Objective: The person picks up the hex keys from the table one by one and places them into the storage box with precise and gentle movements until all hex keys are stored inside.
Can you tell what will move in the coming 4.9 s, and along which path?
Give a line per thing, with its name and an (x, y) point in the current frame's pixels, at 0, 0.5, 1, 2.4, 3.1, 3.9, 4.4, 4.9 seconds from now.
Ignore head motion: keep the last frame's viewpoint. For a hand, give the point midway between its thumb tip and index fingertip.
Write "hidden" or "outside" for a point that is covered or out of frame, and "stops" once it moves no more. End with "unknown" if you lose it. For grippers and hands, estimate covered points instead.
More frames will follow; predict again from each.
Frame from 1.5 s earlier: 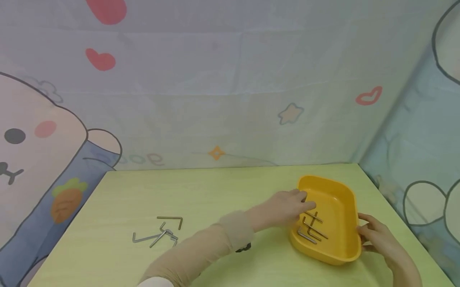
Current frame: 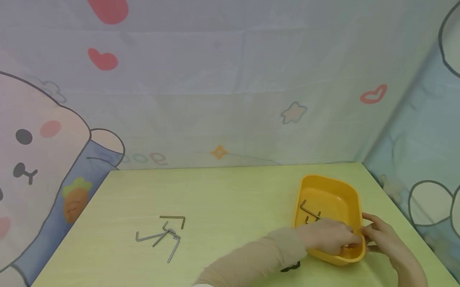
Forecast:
short silver hex key: (346, 246) (343, 246) (341, 247) (334, 246) stops
left hand: (341, 242) (337, 242) (334, 240) (312, 224) (287, 214) (257, 210) (236, 205) (220, 205)

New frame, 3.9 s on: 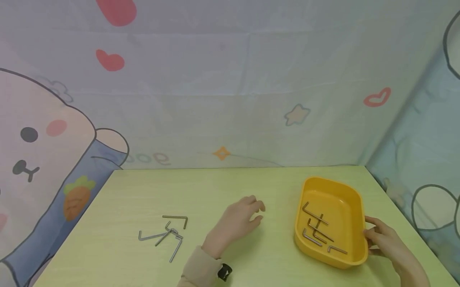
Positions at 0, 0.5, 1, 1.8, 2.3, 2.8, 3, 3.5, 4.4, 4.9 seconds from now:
long bronze hex key: (178, 217) (178, 217) (178, 217) (178, 217) (178, 217) (178, 217) (178, 217) (185, 220) (185, 217) (188, 216)
left hand: (259, 211) (239, 206) (222, 206) (201, 207) (192, 211) (188, 213) stops

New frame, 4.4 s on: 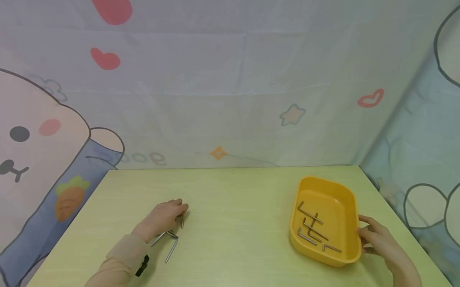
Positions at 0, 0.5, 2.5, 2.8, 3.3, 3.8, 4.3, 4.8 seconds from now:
long bronze hex key: (181, 217) (184, 216) (215, 209) (221, 208) (236, 206) (251, 206) (265, 207) (283, 205)
left hand: (182, 212) (183, 211) (208, 204) (215, 203) (229, 201) (244, 201) (257, 201) (274, 198)

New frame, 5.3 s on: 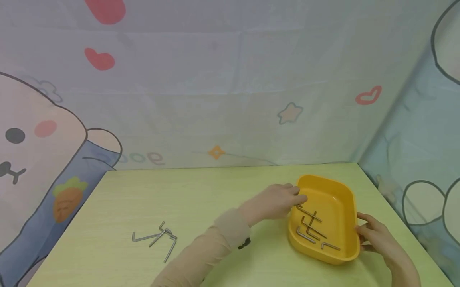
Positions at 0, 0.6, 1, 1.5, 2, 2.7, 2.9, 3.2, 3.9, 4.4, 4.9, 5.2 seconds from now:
long bronze hex key: (299, 206) (319, 219) (334, 228) (336, 232) (335, 232) (336, 235) (335, 234) (328, 231) stops
left hand: (291, 199) (313, 211) (328, 223) (335, 230) (328, 227) (330, 229) (329, 229) (323, 225) (306, 219) (291, 217) (276, 214) (266, 215)

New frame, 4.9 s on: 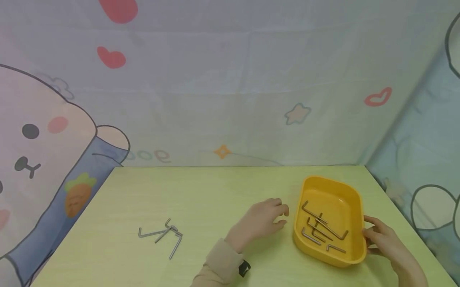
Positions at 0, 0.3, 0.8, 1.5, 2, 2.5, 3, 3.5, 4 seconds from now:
left hand: (281, 214) (271, 215) (250, 218) (221, 221) (203, 226) (189, 225) (179, 226) (176, 224) (174, 223)

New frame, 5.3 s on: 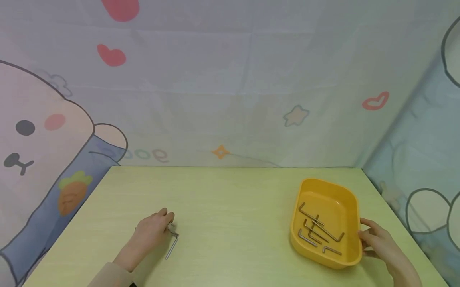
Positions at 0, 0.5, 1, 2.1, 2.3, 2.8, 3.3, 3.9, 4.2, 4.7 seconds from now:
silver hex key: (170, 226) (180, 222) (196, 221) (233, 210) (238, 208) (253, 202) (269, 198) (286, 189) (295, 184) hidden
left hand: (170, 220) (178, 218) (191, 216) (225, 207) (231, 205) (246, 199) (261, 195) (277, 187) (286, 181) unknown

